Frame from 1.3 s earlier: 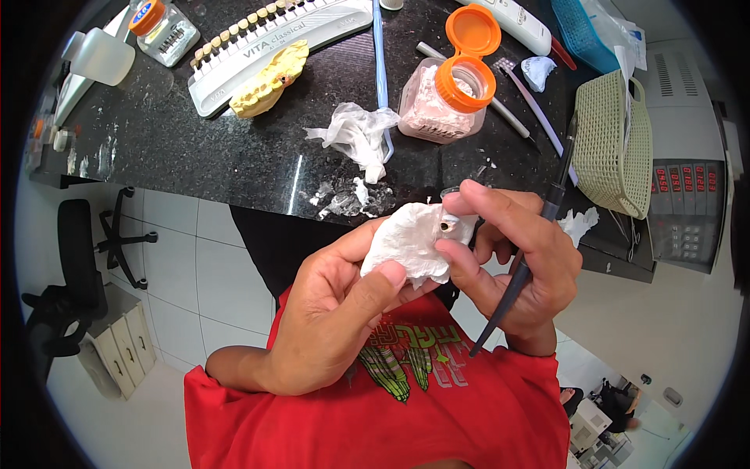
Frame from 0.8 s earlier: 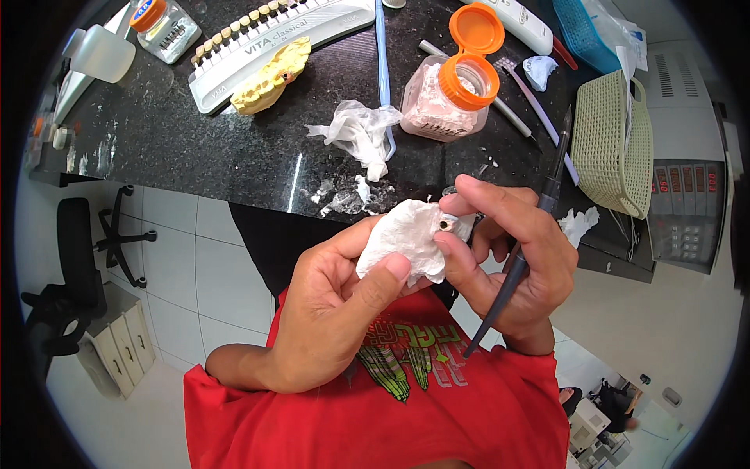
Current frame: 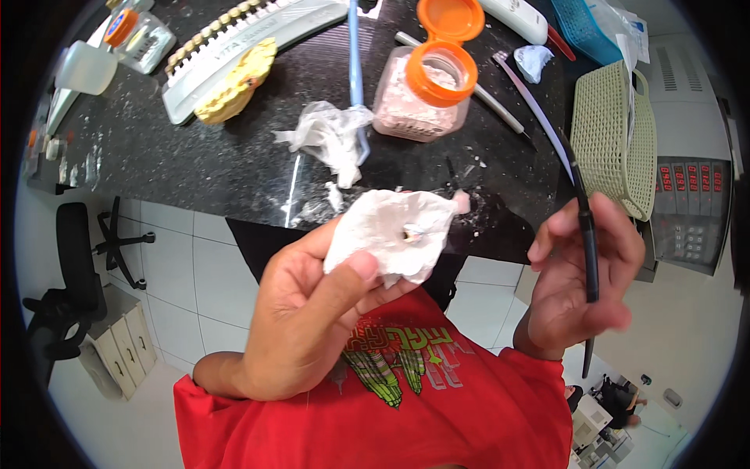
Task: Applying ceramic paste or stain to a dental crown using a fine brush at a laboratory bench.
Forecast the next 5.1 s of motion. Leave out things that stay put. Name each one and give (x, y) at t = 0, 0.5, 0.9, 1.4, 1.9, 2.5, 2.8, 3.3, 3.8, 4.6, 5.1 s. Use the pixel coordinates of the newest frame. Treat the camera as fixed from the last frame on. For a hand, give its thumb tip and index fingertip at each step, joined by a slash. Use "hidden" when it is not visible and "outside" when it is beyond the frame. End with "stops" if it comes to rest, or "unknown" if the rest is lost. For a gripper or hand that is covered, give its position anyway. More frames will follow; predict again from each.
white paper tissue: (389, 234) (384, 227) (392, 230) (390, 230) (391, 229) (395, 228) (396, 228) (396, 230) (397, 231) (404, 236) (399, 249)
small ceramic dental crown: (411, 232) (403, 224) (413, 225) (408, 222) (416, 223) (419, 226) (418, 226) (417, 228) (418, 230) (422, 239) (417, 251)
black fine-tipped brush: (589, 249) (549, 260) (542, 267) (543, 268) (529, 282) (523, 284) (522, 284) (520, 284) (522, 284) (690, 225) hidden
left hand: (377, 245)/(398, 210) (380, 232)/(386, 206) (367, 278)/(376, 207) (290, 282)/(368, 207) (307, 229)/(387, 207) (313, 218)/(392, 211) (316, 217)/(396, 208) (311, 218)/(394, 210) (315, 213)/(393, 208) (334, 225)/(396, 208) (329, 234)/(390, 219)
right hand: (622, 313)/(589, 196) (518, 254)/(532, 231) (514, 250)/(530, 240) (515, 251)/(531, 240) (505, 298)/(530, 272) (500, 286)/(522, 271) (499, 284)/(522, 270) (496, 286)/(519, 271) (500, 285)/(522, 273) (694, 256)/(693, 210) unknown

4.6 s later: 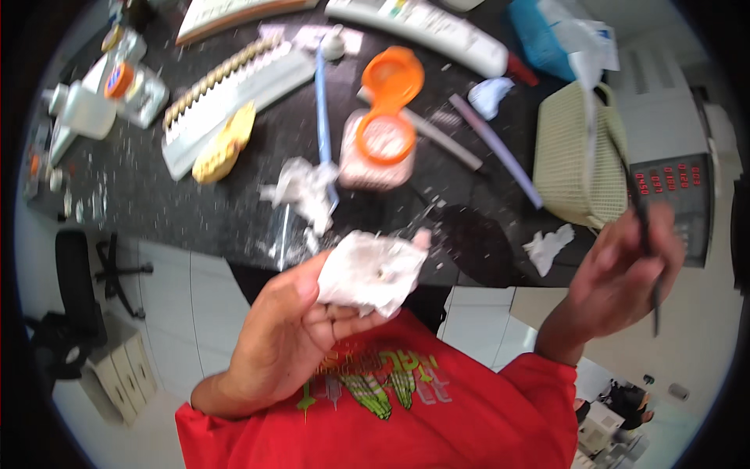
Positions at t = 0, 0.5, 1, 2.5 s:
white paper tissue: (370, 273) (367, 283) (345, 273) (332, 292)
small ceramic dental crown: (386, 274) (382, 285) (362, 277) (348, 299)
black fine-tipped brush: (646, 237) outside (684, 108) (520, 280)
left hand: (308, 268)/(367, 248) (305, 275)/(362, 257) (313, 291)/(350, 254) (311, 301)/(335, 263)
right hand: (651, 267)/(650, 222) outside (690, 127)/(678, 76) (514, 290)/(512, 265)

